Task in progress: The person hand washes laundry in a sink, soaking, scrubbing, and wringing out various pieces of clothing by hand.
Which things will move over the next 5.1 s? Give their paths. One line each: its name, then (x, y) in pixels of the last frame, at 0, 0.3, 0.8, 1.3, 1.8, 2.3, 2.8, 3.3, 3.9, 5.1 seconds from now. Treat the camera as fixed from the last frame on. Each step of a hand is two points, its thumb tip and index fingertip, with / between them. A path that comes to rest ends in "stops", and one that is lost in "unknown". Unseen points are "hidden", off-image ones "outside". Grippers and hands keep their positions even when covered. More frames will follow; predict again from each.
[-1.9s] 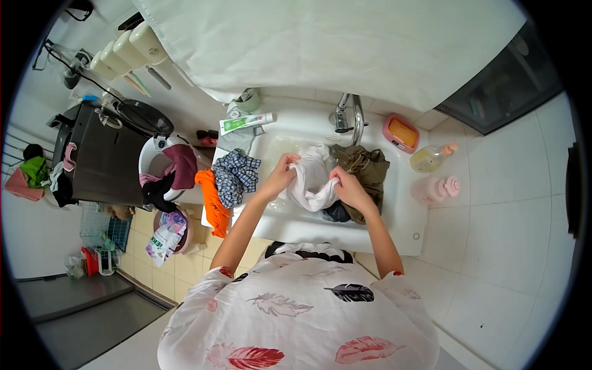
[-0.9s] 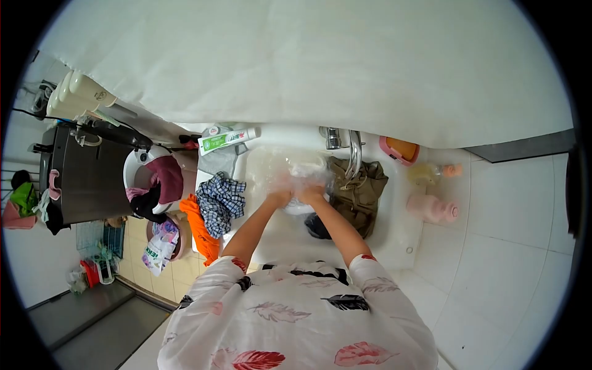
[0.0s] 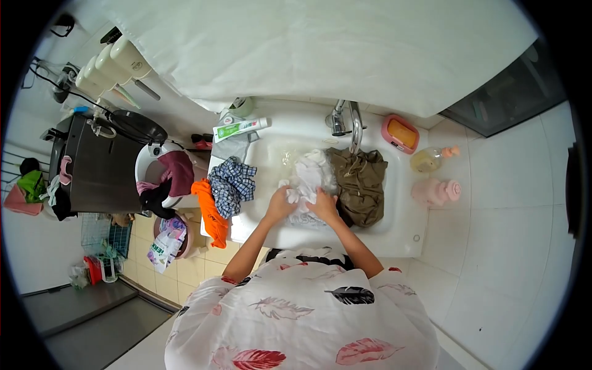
white garment with gray print: (304, 192) (303, 209) (306, 201) (304, 194) (304, 192) (303, 197) (305, 203) (300, 198) (301, 188) (302, 199)
left hand: (295, 204)/(290, 186) (294, 214)/(296, 198) (296, 203)/(292, 182) (300, 206)/(300, 184) (297, 201)/(298, 180) (290, 207)/(290, 191) (281, 209)/(277, 195) (296, 215)/(299, 194) (295, 206)/(296, 189) (299, 208)/(305, 203)
right hand: (307, 203)/(318, 188) (314, 217)/(319, 210) (312, 202)/(320, 183) (309, 203)/(311, 185) (312, 198)/(314, 182) (322, 209)/(319, 197) (326, 199)/(327, 184) (307, 214)/(311, 195) (301, 201)/(307, 188) (310, 206)/(310, 190)

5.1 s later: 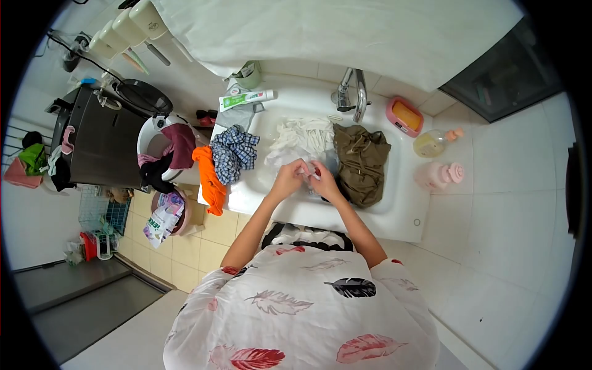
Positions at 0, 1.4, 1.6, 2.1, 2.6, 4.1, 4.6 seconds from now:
left hand: (299, 177)/(306, 172) (288, 164)/(305, 162) (292, 162)/(311, 161) (301, 171)/(318, 168) (314, 197)/(313, 183) (295, 171)/(310, 175) (306, 188)/(304, 189)
right hand: (311, 177)/(312, 161) (341, 154)/(340, 149) (332, 159)/(323, 157) (333, 150)/(315, 148) (307, 154)/(311, 147) (319, 141)/(309, 141) (305, 148)/(306, 145)

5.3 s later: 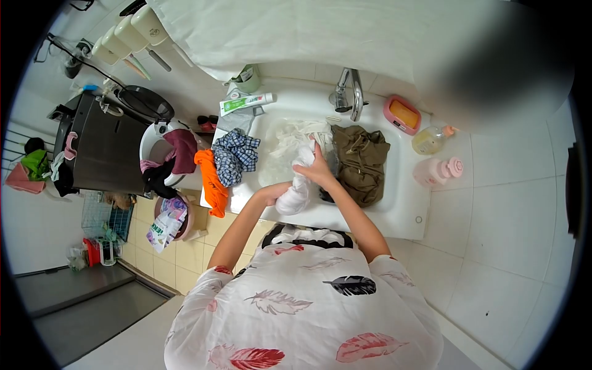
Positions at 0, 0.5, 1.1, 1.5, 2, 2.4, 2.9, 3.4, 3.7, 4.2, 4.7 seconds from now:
white garment with gray print: (299, 183) (309, 171) (310, 167) (310, 180) (301, 162) (297, 164) (299, 180) (235, 176) (219, 184) (217, 176) (213, 172)
cream-white garment: (299, 134) (299, 134) (299, 134) (299, 134) (299, 134) (299, 134) (299, 134) (299, 134) (299, 134) (299, 134) (307, 143)
left hand: (300, 187)/(307, 191) (308, 183)/(306, 175) (294, 173)/(291, 158) (308, 181)/(310, 168) (304, 167)/(293, 143) (294, 160)/(278, 143) (298, 186)/(301, 180) (219, 152)/(211, 131) (217, 147)/(197, 130) (202, 158)/(201, 151) (279, 181)/(283, 173)
right hand: (297, 164)/(312, 140) (310, 150)/(324, 137) (330, 153)/(335, 150) (317, 165)/(312, 166) (319, 159)/(315, 159) (311, 156)/(309, 157) (296, 182)/(298, 179) (253, 188)/(250, 168) (234, 205)/(223, 187) (281, 174)/(278, 161) (311, 167)/(313, 161)

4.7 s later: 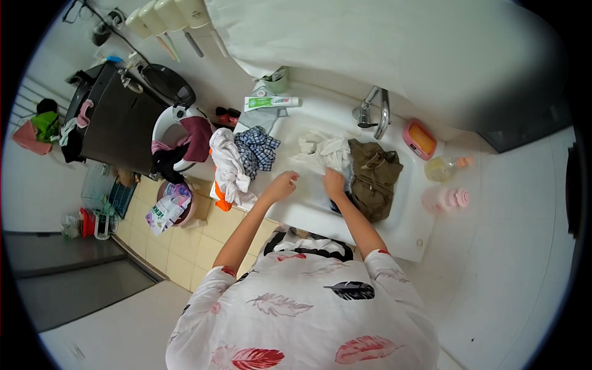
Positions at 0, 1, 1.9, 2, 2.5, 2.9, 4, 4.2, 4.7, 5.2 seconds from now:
cream-white garment: (326, 153) (352, 161) (331, 189) (332, 191) (332, 192) (328, 182) (356, 181) (352, 180) (342, 181) (326, 184)
left hand: (293, 185)/(298, 178) (323, 156)/(320, 153) (306, 191)/(309, 181) (300, 193)/(307, 182) (294, 184)/(300, 175) (326, 184)/(326, 177) (321, 183)/(323, 174) (315, 180)/(315, 169) (307, 180)/(303, 174) (317, 183)/(322, 171)
right hand: (324, 176)/(327, 171) (371, 157)/(370, 163) (357, 186)/(361, 190) (360, 188)/(366, 192) (355, 209)/(360, 199) (330, 200)/(341, 181) (389, 178)/(386, 171) (386, 176)/(385, 174) (363, 168)/(367, 164) (322, 185)/(325, 170)

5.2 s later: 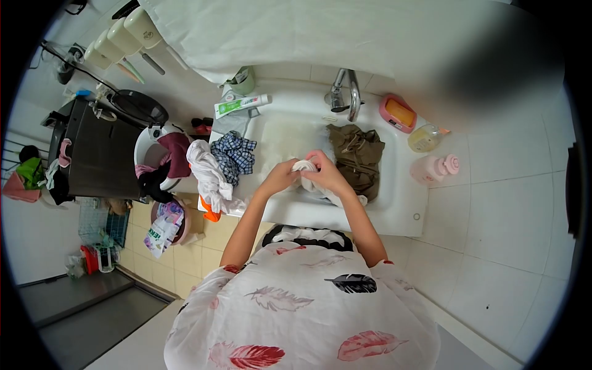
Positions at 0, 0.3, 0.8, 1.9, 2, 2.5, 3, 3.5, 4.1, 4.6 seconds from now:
cream-white garment: (308, 176) (306, 175) (310, 163) (297, 158) (299, 162) (302, 156) (285, 155) (297, 156) (292, 161) (292, 166)
left hand: (299, 177)/(302, 163) (286, 166)/(289, 164) (253, 163)/(260, 156) (294, 156)/(287, 145) (296, 153)/(289, 145) (280, 159)/(282, 158) (266, 154)/(266, 150) (286, 158)/(276, 158) (284, 164)/(299, 163) (285, 162)/(289, 161)
right hand: (304, 179)/(305, 163) (326, 202)/(328, 173) (359, 161)/(356, 153) (307, 168)/(309, 161) (310, 171)/(312, 165) (314, 148)/(317, 144) (287, 170)/(285, 161) (313, 160)/(316, 153) (284, 184)/(286, 178) (307, 163)/(311, 160)

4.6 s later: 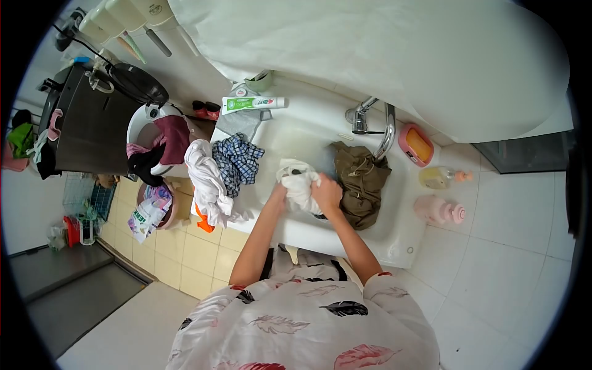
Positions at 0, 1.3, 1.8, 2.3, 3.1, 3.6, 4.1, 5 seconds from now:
cream-white garment: (298, 182) (302, 170) (314, 189) (337, 195) (302, 182) (307, 150) (314, 172) (308, 183)
left hand: (292, 177)/(295, 175) (293, 180)/(286, 164) (282, 177)/(273, 172) (286, 174)/(287, 171) (303, 179)/(303, 165) (313, 154)/(309, 133) (266, 145)/(279, 144) (289, 164)/(311, 156)
right hand: (315, 183)/(319, 180) (314, 184)/(321, 167) (351, 196)/(351, 189) (383, 202)/(384, 194) (334, 211)/(352, 179) (303, 184)/(322, 163) (342, 186)/(367, 162) (315, 197)/(337, 181)

